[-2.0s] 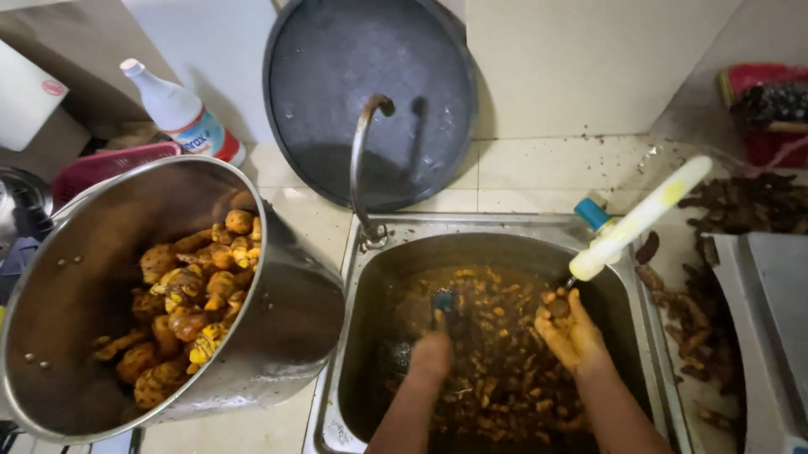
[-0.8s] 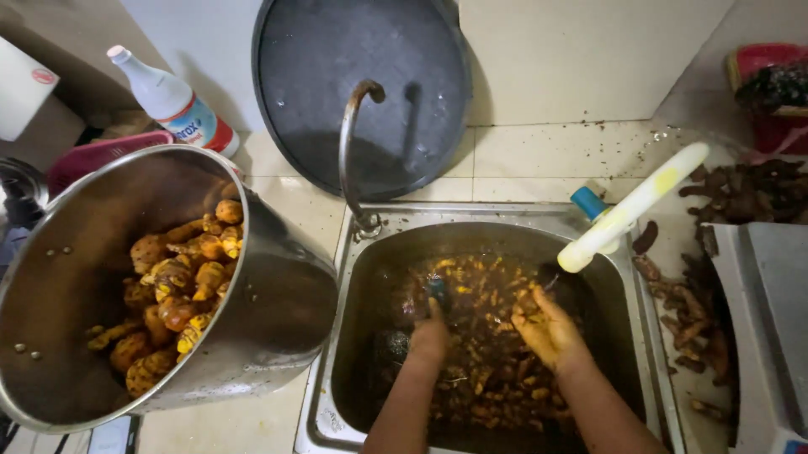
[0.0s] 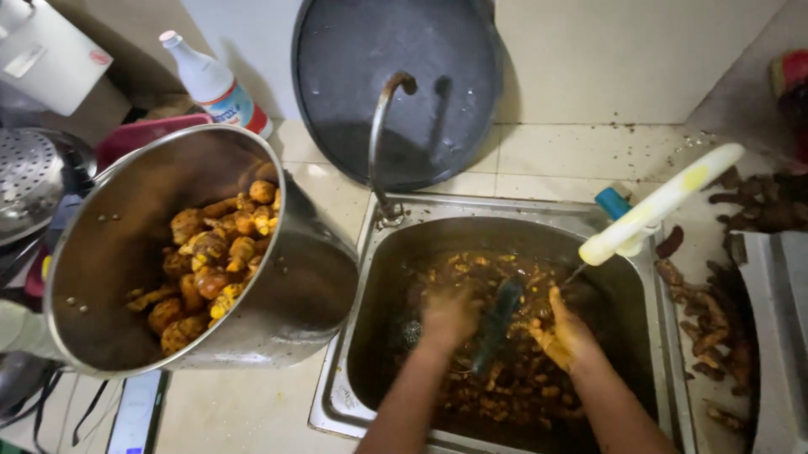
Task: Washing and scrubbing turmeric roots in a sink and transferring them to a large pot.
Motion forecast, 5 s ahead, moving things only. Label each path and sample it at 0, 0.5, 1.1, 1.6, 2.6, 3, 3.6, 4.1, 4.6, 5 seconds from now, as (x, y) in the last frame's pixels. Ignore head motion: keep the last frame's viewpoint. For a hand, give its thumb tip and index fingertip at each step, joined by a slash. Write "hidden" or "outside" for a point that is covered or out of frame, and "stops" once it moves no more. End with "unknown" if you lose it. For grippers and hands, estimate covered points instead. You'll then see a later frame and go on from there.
dark teal scrub brush: (497, 323) (485, 305) stops
steel wool scrubber: (410, 332) (404, 324) (447, 303) (513, 313) hidden hidden hidden (536, 315) (509, 274) hidden
round turmeric root: (549, 308) (547, 313) (531, 309) (534, 313) (542, 324) (546, 319) (552, 312) (547, 315) (542, 318) hidden
left hand: (486, 299)/(475, 279) (412, 343)/(413, 325) (462, 310)/(450, 293) (522, 322)/(517, 298) (501, 270)/(492, 274) (518, 265)/(508, 264) (475, 279)/(455, 266) (547, 335)/(535, 302) (524, 271)/(506, 273) (568, 301)/(550, 293)
right hand: (553, 286)/(539, 299) (538, 301)/(539, 302) (536, 289)/(532, 286) (557, 298)/(539, 305) (553, 317)/(538, 329) (534, 319)/(528, 347) (568, 300)/(541, 311) (555, 293)/(535, 309) (550, 298)/(539, 313) (564, 308)/(554, 302)

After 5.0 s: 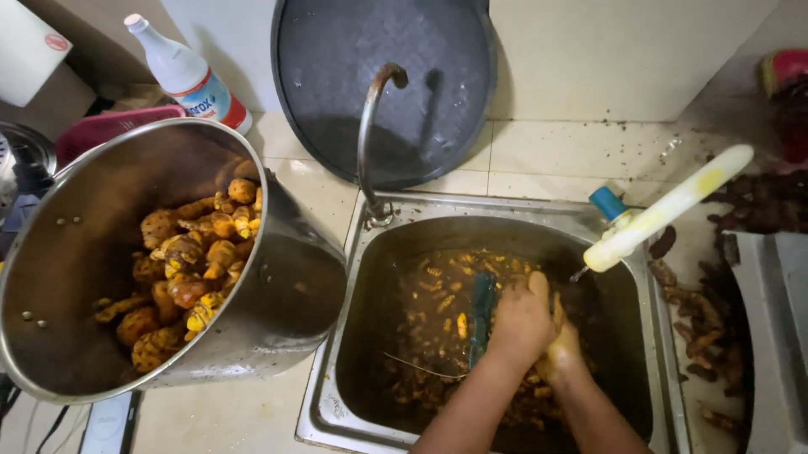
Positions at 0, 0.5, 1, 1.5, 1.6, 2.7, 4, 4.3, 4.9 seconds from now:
steel wool scrubber: hidden hidden hidden hidden hidden (554, 298) (506, 306) (556, 294) (553, 310)
left hand: (560, 300)/(541, 292) (555, 297)/(538, 293) (565, 314)/(554, 301) (435, 301)/(416, 279) (437, 310)/(426, 293) (569, 306)/(545, 291) (521, 315)/(511, 289) (568, 305)/(546, 285) (564, 321)/(544, 300)
right hand: (554, 305)/(543, 300) (558, 304)/(549, 317) (542, 306)/(547, 294) (565, 280)/(554, 291) (563, 283)/(549, 292) (571, 300)/(549, 311) (570, 277)/(538, 311) (558, 289)/(536, 307) (550, 282)/(539, 295)

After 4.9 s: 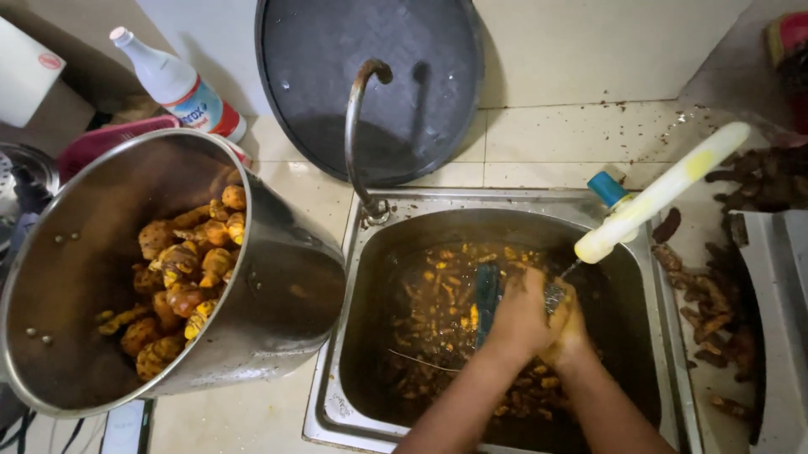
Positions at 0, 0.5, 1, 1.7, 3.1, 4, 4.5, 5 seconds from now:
steel wool scrubber: (552, 298) (558, 277) (558, 283) (558, 293) (542, 277) (462, 286) (542, 271) (543, 269)
round turmeric root: hidden hidden (547, 290) hidden (547, 311) (558, 288) hidden hidden
left hand: (564, 309)/(543, 288) (580, 274)/(547, 270) (438, 294)/(418, 268) (572, 299)/(549, 277) (551, 267)/(541, 274) (470, 301)/(455, 286) (553, 274)/(538, 267) (554, 268)/(536, 267)
right hand: (549, 269)/(538, 283) (557, 277)/(541, 303) (569, 264)/(533, 284) (563, 298)/(549, 297) (574, 277)/(550, 277) (571, 270)/(550, 274) (555, 286)/(548, 286) (563, 281)/(552, 274)

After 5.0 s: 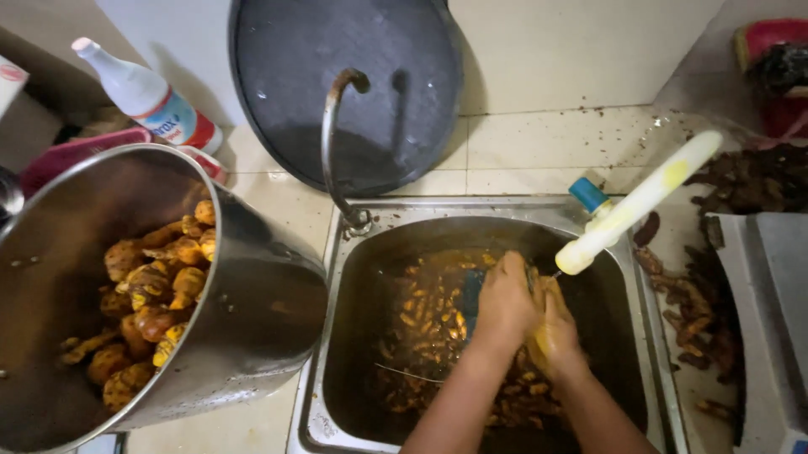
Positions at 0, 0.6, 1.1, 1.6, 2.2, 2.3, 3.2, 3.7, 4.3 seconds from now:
steel wool scrubber: (528, 277) hidden hidden hidden (551, 297) (553, 290) (546, 290) (543, 291) hidden
left hand: (539, 277)/(521, 276) (549, 273)/(537, 270) (544, 268)/(533, 272) (416, 306)/(411, 288) (558, 300)/(541, 289) (562, 289)/(544, 282) (542, 267)/(531, 268) (554, 283)/(542, 275) (546, 267)/(535, 265)
right hand: (549, 288)/(538, 282) (558, 284)/(552, 268) (554, 288)/(544, 288) (556, 282)/(543, 268) (559, 281)/(525, 280) (559, 283)/(528, 279) (553, 292)/(540, 291) (568, 287)/(550, 287) (562, 285)/(560, 265)

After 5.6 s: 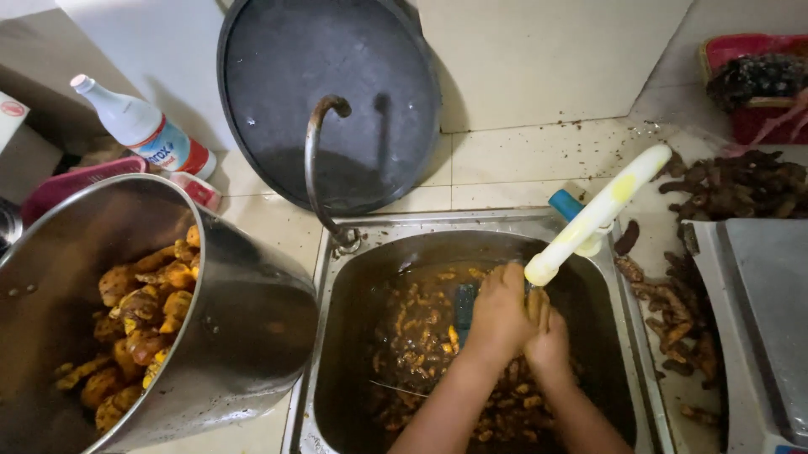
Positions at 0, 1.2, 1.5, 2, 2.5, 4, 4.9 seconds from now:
steel wool scrubber: hidden (474, 305) (537, 293) (529, 288) hidden hidden (494, 272)
round turmeric root: hidden (533, 299) (533, 299) (534, 301) (534, 302) (516, 295) (512, 302)
left hand: (534, 292)/(521, 282) (480, 295)/(470, 278) (553, 291)/(530, 277) (543, 292)/(521, 283) (441, 299)/(416, 279) (429, 295)/(407, 273) (506, 273)/(490, 272)
right hand: (531, 304)/(525, 314) (554, 283)/(524, 296) (551, 308)/(542, 314) (554, 301)/(537, 318) (541, 292)/(524, 310) (512, 301)/(508, 281) (511, 300)/(499, 292)

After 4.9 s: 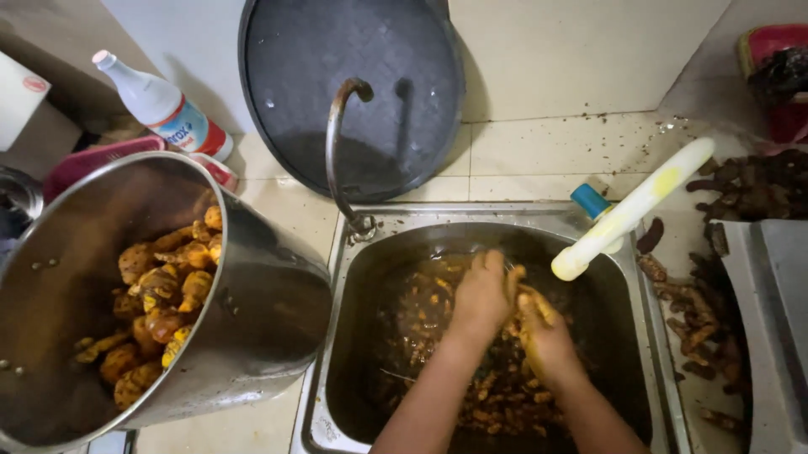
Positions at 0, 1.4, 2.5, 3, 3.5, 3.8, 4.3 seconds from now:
steel wool scrubber: (506, 269) hidden (461, 308) (501, 296) (476, 272) (491, 284) (451, 292)
left hand: (519, 270)/(502, 268) (554, 289)/(534, 282) (465, 296)/(463, 293) (522, 299)/(515, 291) (488, 263)/(469, 260) (500, 284)/(491, 281) (463, 296)/(447, 279)
right hand: (522, 297)/(509, 288) (560, 288)/(547, 305) (527, 306)/(525, 281) (530, 296)/(525, 286) (517, 303)/(514, 282) (513, 304)/(514, 282) (513, 307)/(523, 278)

